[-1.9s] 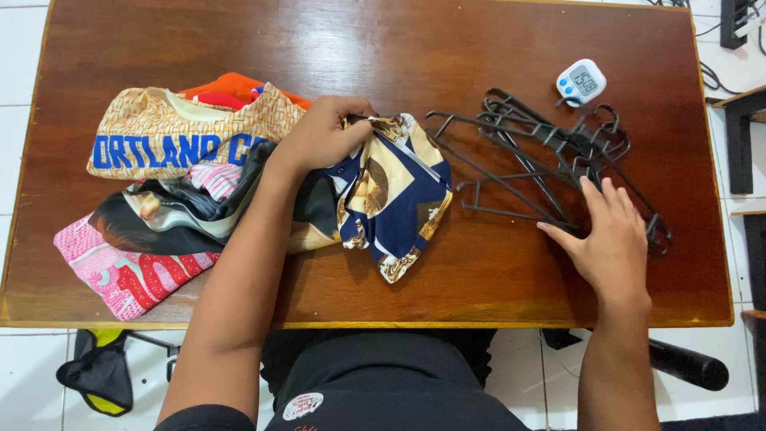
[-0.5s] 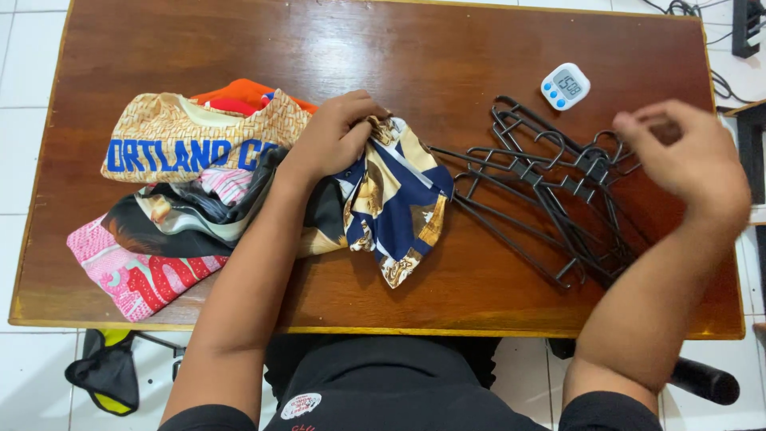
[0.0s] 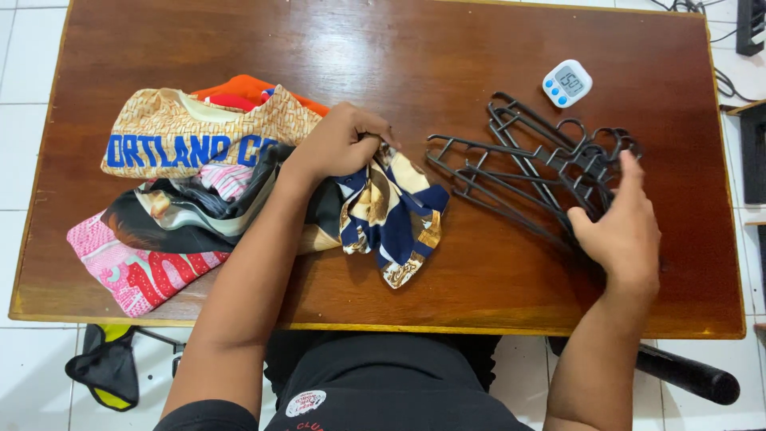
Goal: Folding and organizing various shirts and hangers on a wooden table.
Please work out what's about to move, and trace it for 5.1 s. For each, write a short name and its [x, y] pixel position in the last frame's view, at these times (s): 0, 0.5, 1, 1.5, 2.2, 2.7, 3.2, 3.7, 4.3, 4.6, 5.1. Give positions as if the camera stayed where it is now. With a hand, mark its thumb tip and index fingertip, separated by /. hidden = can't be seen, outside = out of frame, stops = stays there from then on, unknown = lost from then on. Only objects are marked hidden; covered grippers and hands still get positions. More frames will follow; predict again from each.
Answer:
bunch of black plastic hangers: [545, 182] [541, 187] [524, 154] [557, 123] [461, 149] [463, 116] [460, 113] [476, 102] [460, 100] [438, 113] [430, 118]
navy and gold patterned shirt: [390, 210] [374, 245] [385, 240] stops
left hand: [368, 141]/[398, 150] [391, 139]/[399, 180] [424, 182]/[420, 79] [422, 138]/[407, 61] [400, 157]/[404, 114] [375, 119]/[371, 99] [365, 108]/[350, 65] [383, 134]/[376, 59] [385, 121]/[338, 48] [369, 107]/[341, 81] [353, 111]/[343, 92]
right hand: [577, 213]/[627, 154] [570, 203]/[604, 175] [555, 157]/[646, 107] [622, 109]/[621, 106] [487, 150]/[485, 131] [528, 142]/[529, 138] [542, 115]/[548, 131] [565, 113]/[567, 129] [542, 117]/[548, 140] [501, 139]/[518, 147] [482, 153]/[495, 148]

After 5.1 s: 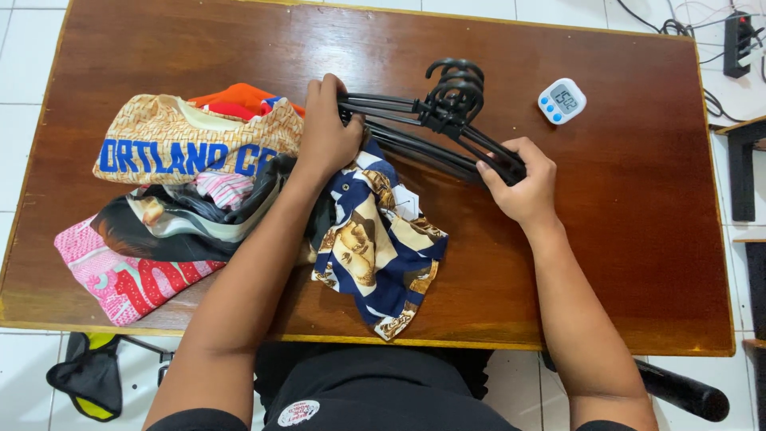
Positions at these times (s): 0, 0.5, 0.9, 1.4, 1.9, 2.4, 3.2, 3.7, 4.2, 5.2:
bunch of black plastic hangers: [431, 126] [426, 130] [436, 146] [445, 151] [453, 153] [456, 152] [449, 150] [446, 148] [444, 157] [434, 167]
left hand: [355, 116]/[345, 97] [379, 127]/[377, 79] [414, 144]/[433, 110] [433, 149]/[430, 131] [451, 158]/[453, 116] [446, 153]/[453, 110] [494, 153]/[457, 74] [497, 166]/[467, 117] [471, 145]/[471, 121] [466, 163]/[462, 172]
right hand: [482, 162]/[496, 158] [473, 165]/[484, 157] [465, 176]/[465, 144] [468, 163]/[482, 171] [473, 167]/[486, 155] [466, 161]/[481, 166] [461, 158]/[468, 168] [470, 184]/[480, 177] [461, 186]/[479, 165] [467, 186]/[471, 170]

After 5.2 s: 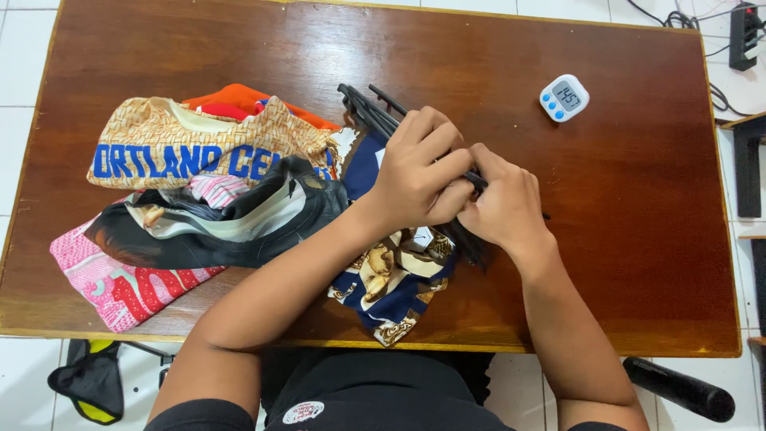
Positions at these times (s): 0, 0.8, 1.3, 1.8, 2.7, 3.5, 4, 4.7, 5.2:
bunch of black plastic hangers: [431, 170] [443, 177] [435, 170] [434, 171] [429, 154] [433, 155] [435, 156] [459, 163] [481, 172]
left hand: [462, 166]/[459, 175] [507, 207]/[495, 135] [491, 157]/[454, 82] [479, 155]/[458, 113] [468, 146]/[460, 101] [478, 171]/[465, 149] [477, 164]/[472, 133] [460, 177]/[455, 97] [408, 123]/[405, 100]
right hand: [465, 188]/[468, 172] [436, 196]/[456, 157] [431, 211]/[422, 186] [432, 219]/[429, 202] [436, 206]/[450, 182] [439, 203]/[456, 192] [436, 205]/[459, 196] [481, 188]/[484, 203] [508, 190]/[507, 212]

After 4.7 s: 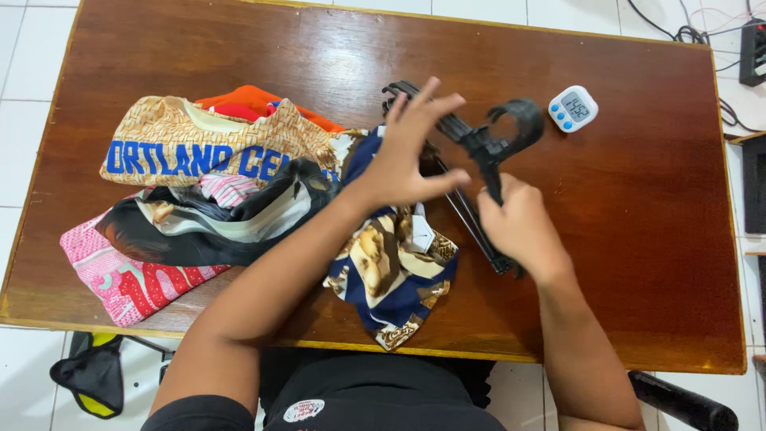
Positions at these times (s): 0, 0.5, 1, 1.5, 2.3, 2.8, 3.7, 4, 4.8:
bunch of black plastic hangers: [467, 168] [490, 176] [492, 181] [506, 199] [503, 201] [503, 200] [581, 123] [627, 118] [633, 157]
left hand: [469, 181]/[465, 102] [417, 127]/[415, 104] [419, 127]/[419, 110] [448, 212]/[458, 142] [442, 213]/[444, 155] [442, 211]/[449, 149] [453, 156]/[418, 68] [454, 158]/[426, 82] [452, 153]/[434, 110]
right hand: [488, 193]/[491, 208] [516, 196]/[514, 217] [512, 183]/[523, 184] [519, 195]/[539, 191] [484, 240]/[534, 207] [484, 247]/[538, 201] [553, 176]/[619, 137] [590, 154]/[650, 135] [596, 162]/[703, 148]

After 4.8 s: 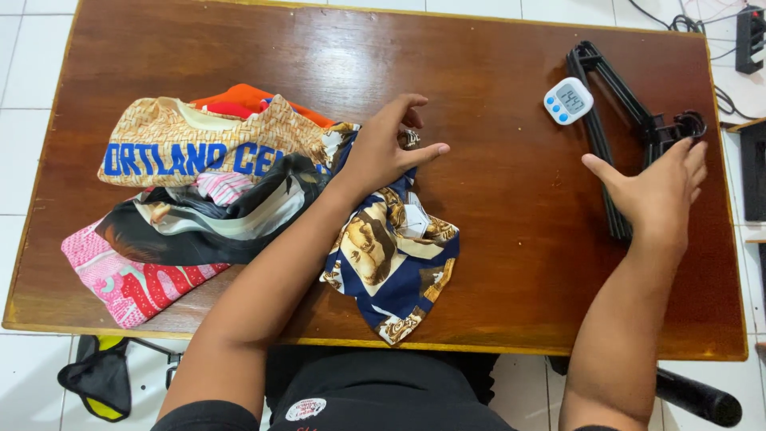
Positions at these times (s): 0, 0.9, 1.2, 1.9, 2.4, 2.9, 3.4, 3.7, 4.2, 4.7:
navy and gold patterned shirt: [388, 243] [397, 226] [465, 186] [425, 191] [414, 212] [363, 206] [334, 226] [323, 237] [323, 237] [319, 205]
beige shirt with blue lettering: [208, 144] [208, 144] [208, 144] [208, 144] [208, 144] [241, 146] [332, 160] [308, 157] [296, 179] [273, 166]
orange jersey shirt: [242, 101] [242, 101] [242, 101] [242, 101] [242, 101] [246, 100] [291, 99] [273, 94] [254, 99] [254, 99]
dark cat-print shirt: [212, 223] [212, 223] [212, 223] [212, 223] [212, 223] [253, 227] [179, 197] [179, 197] [203, 198] [180, 176]
left hand: [445, 149]/[427, 106] [407, 97]/[415, 113] [429, 145]/[396, 126] [423, 142]/[434, 126] [405, 192]/[417, 145] [246, 185]/[196, 136] [349, 202]/[336, 161] [323, 192]/[315, 157] [218, 164]/[183, 171] [194, 248]/[192, 233]
right hand: [589, 156]/[694, 141] [432, 190]/[422, 180] [495, 157]/[483, 150] [431, 205]/[470, 137] [438, 198]/[437, 163] [357, 266]/[363, 203] [309, 221]/[315, 191] [352, 183]/[371, 159] [307, 215]/[307, 171] [294, 215]/[276, 160]

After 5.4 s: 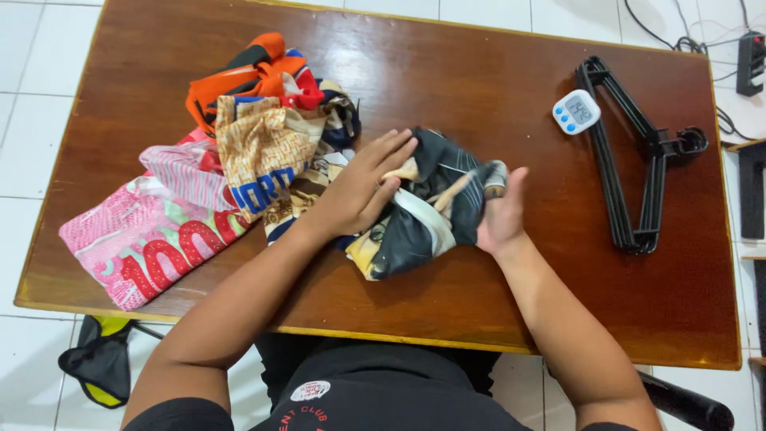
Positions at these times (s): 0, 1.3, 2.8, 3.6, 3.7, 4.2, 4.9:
navy and gold patterned shirt: [309, 174] [276, 174] [266, 177] stops
beige shirt with blue lettering: [266, 153] [202, 123] [196, 127] stops
orange jersey shirt: [251, 81] [237, 56] stops
dark cat-print shirt: [429, 206] [422, 220] [441, 194] [431, 205] [430, 208] [428, 186] [430, 214]
pink shirt with red print: [158, 230] [135, 239] [130, 243] stops
left hand: [396, 180]/[417, 140] [363, 175]/[316, 194] [363, 179]/[386, 149] [393, 204]/[405, 172] [392, 205]/[400, 183] [333, 149]/[354, 154] [396, 186]/[378, 149]
right hand: [521, 168]/[466, 154] [414, 217]/[414, 200] [457, 185]/[459, 183] [461, 208]/[454, 179] [462, 206]/[456, 177] [500, 162]/[483, 151] [501, 172]/[460, 158]

